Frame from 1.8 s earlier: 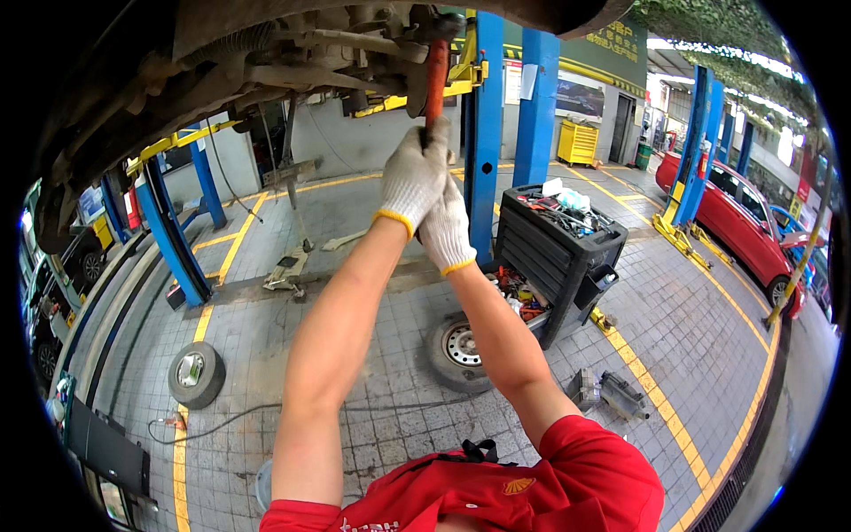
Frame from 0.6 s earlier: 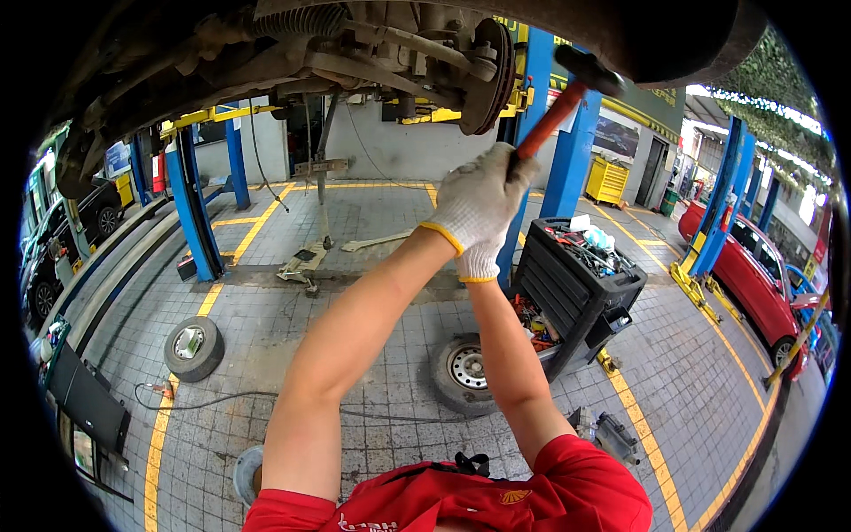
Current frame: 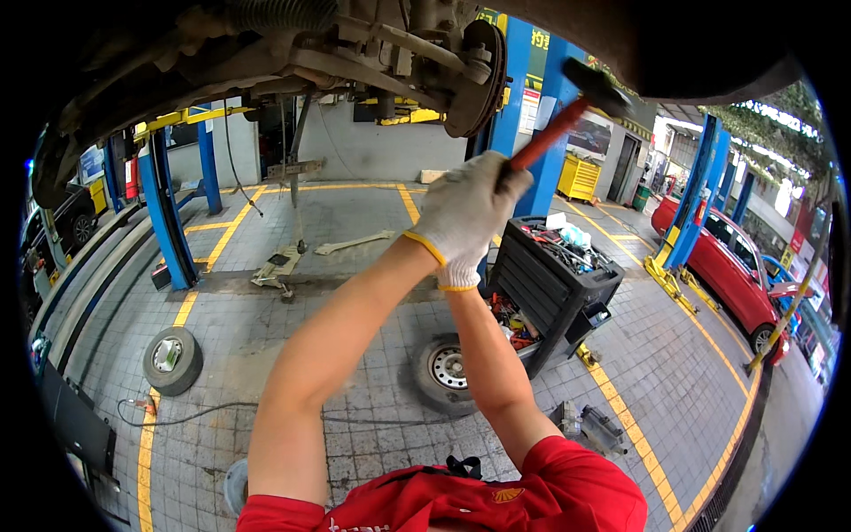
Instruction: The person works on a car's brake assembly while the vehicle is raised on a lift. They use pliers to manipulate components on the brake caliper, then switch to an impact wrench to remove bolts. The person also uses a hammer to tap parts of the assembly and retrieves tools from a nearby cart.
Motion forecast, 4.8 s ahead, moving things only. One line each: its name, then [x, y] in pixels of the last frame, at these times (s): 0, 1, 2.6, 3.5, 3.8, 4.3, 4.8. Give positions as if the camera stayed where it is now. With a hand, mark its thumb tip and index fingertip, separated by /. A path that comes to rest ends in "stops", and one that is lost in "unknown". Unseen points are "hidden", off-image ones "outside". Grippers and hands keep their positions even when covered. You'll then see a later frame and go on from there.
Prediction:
orange-handled hammer: [549, 137] [423, 100] [432, 111] [384, 129] [361, 144] [439, 110] [456, 169]
left hand: [527, 177]/[500, 184] [415, 122]/[451, 152] [417, 124]/[445, 167] [380, 147]/[428, 179] [387, 151]/[422, 174] [406, 126]/[437, 165] [439, 156]/[447, 176]
right hand: [457, 192]/[462, 172] [419, 205]/[444, 181] [431, 211]/[446, 194] [418, 226]/[435, 204] [426, 211]/[438, 191] [433, 205]/[439, 188] [439, 256]/[433, 261]

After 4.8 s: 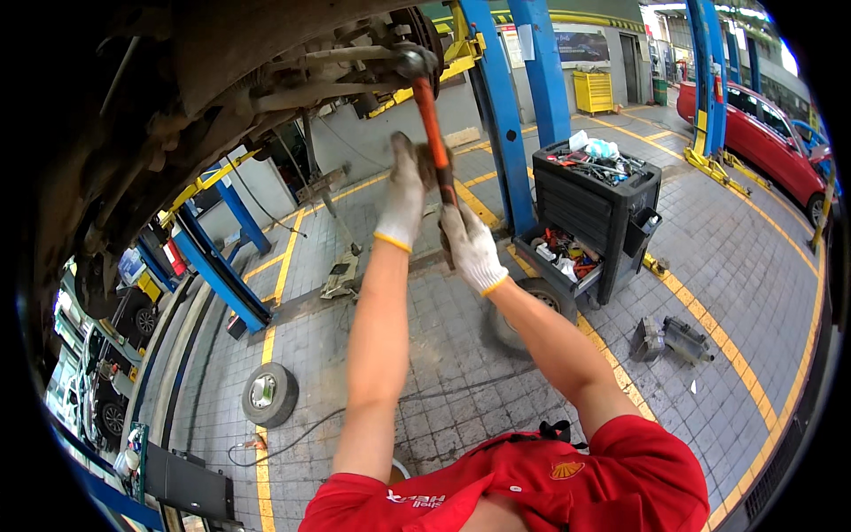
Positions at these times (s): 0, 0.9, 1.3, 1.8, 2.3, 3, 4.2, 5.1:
orange-handled hammer: [432, 133] [531, 121] [525, 107] [539, 110] [556, 131] [570, 140] [524, 458] outside
steering tie rod end: [356, 55] [355, 53] [357, 54] [364, 54] [339, 67] [364, 65] hidden hidden
left hand: [405, 131]/[427, 143] [377, 43]/[385, 45] [375, 39]/[383, 41] [375, 47]/[396, 45] [425, 64]/[365, 52] [413, 55]/[398, 64] outside outside
right hand: [446, 213]/[447, 219] [514, 202]/[517, 214] [517, 178]/[516, 196] [531, 170]/[536, 197] [541, 183]/[544, 208] [556, 189]/[557, 208] [534, 465]/[540, 459] outside

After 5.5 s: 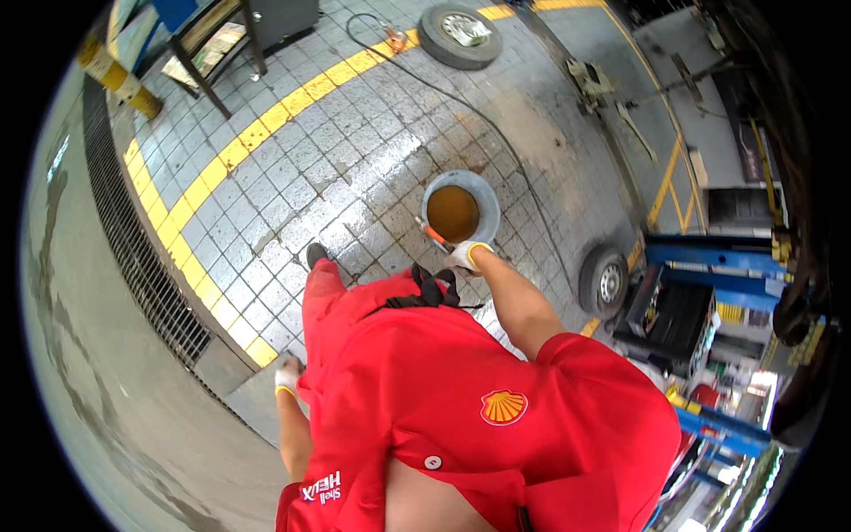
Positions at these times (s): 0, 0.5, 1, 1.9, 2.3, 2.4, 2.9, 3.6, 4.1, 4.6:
orange-handled hammer: [436, 237] [431, 174] [426, 111] hidden hidden hidden hidden hidden hidden hidden
left hand: [293, 358]/[295, 365] [225, 167]/[227, 174] [344, 53]/[341, 58] outside unknown
right hand: [446, 264]/[454, 268] [418, 318]/[427, 322] [419, 132]/[421, 149] outside outside outside outside outside unknown

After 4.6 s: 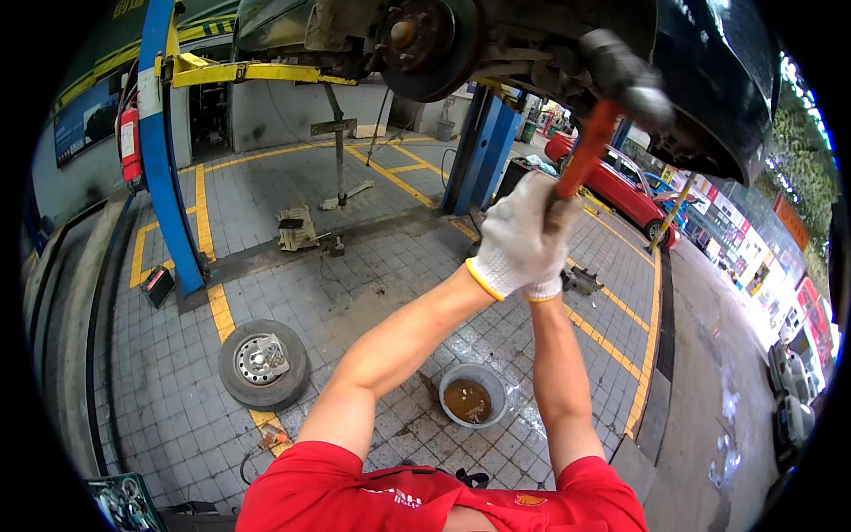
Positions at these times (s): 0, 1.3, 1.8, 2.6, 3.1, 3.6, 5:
orange-handled hammer: [585, 153] [499, 359] [504, 486] [511, 467] [505, 525] [534, 524] outside
steering tie rod end: [516, 56] [480, 85] [474, 63] hidden hidden hidden hidden
left hand: [586, 202]/[568, 193] [499, 108]/[465, 95] [496, 75]/[470, 60] outside [519, 47]/[507, 5] [431, 448]/[413, 444] outside
right hand: [549, 202]/[539, 191] [479, 390]/[479, 395] [483, 488]/[478, 493] [497, 479]/[498, 488] outside [520, 528]/outside [465, 479]/[467, 474]

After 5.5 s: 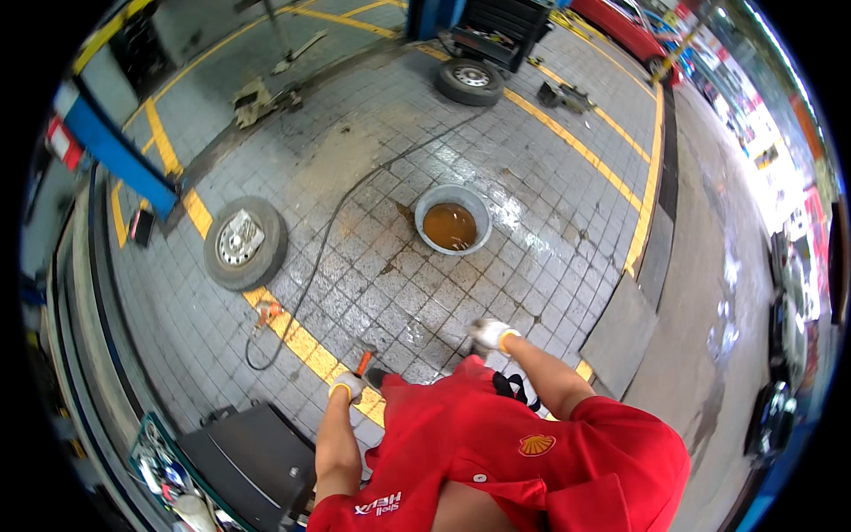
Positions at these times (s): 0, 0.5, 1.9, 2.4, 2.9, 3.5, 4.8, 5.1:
orange-handled hammer: [362, 366] hidden [534, 166] [539, 108] [541, 68] [547, 46] [519, 45] [513, 45]
left hand: [364, 383]/[360, 388] [402, 398]/[391, 404] [535, 175]/[533, 176] [543, 153]/[538, 159] [549, 70]/[543, 74] [535, 64]/[534, 69] [537, 58]/[536, 64] [531, 51]/[530, 56]
right hand: [468, 331]/[475, 330] [569, 356]/[565, 362] [615, 200]/[614, 207] [589, 79]/[586, 85] [570, 73]/[567, 80] [544, 45]/[546, 49] [524, 47]/[526, 51] [517, 45]/[518, 51]

